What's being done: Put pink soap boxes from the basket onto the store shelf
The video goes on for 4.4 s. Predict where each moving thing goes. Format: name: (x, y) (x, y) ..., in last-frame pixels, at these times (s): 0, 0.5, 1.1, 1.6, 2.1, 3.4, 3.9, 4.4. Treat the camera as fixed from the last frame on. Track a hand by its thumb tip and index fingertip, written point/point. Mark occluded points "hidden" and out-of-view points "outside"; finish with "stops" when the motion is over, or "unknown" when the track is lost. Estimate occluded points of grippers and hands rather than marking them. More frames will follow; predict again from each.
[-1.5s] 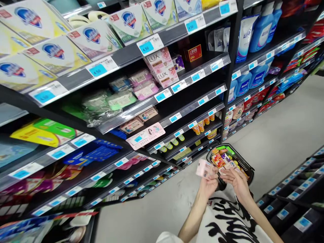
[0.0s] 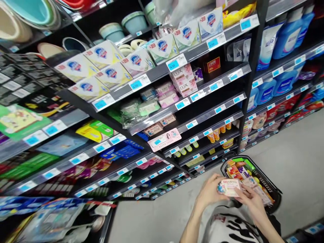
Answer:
pink soap box: (230, 188) (222, 183) (174, 120) (174, 120) (171, 120) (168, 122) stops
left hand: (234, 202)/(229, 180) (221, 190)/(225, 173) (173, 126)/(172, 114) (175, 124)/(173, 115) (172, 123)/(171, 115) (204, 160)/(208, 154) (222, 201)/(223, 197) (229, 211)/(230, 209)
right hand: (236, 188)/(237, 185) (232, 190)/(230, 187) (235, 191)/(232, 191) (234, 190)/(231, 190) (235, 190)/(231, 190) (232, 190)/(230, 192) (229, 194)/(230, 195) (243, 201)/(243, 202)

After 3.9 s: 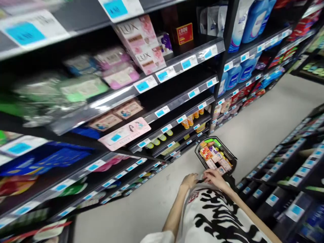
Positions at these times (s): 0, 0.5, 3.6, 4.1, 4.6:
pink soap box: hidden hidden hidden (190, 169) (190, 177)
left hand: (198, 180)/(198, 176) (203, 185)/(205, 183) unknown
right hand: (204, 174)/(204, 175) (215, 175)/(214, 176) unknown

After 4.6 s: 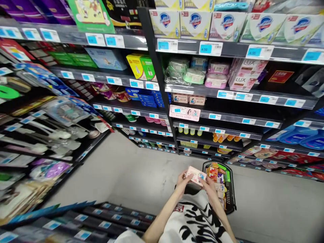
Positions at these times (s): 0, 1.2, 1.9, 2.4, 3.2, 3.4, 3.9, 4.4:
pink soap box: (196, 176) (188, 150) (200, 146) (197, 148) (198, 153) (196, 141) (184, 102) (184, 101)
left hand: (193, 174)/(191, 171) (178, 159)/(190, 145) (190, 150)/(193, 139) (187, 151)/(191, 141) (194, 159)/(202, 146) (190, 141)/(200, 135) (180, 103)/(189, 95) (181, 103)/(187, 96)
right hand: (199, 179)/(199, 177) (194, 146)/(188, 147) (205, 145)/(200, 144) (208, 145)/(202, 144) (204, 149)/(199, 154) (203, 149)/(199, 149) (199, 151)/(194, 152) (200, 152)/(195, 154)

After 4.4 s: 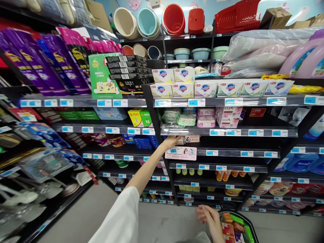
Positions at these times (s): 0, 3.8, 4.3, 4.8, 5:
pink soap box: hidden hidden hidden (164, 219) (157, 212)

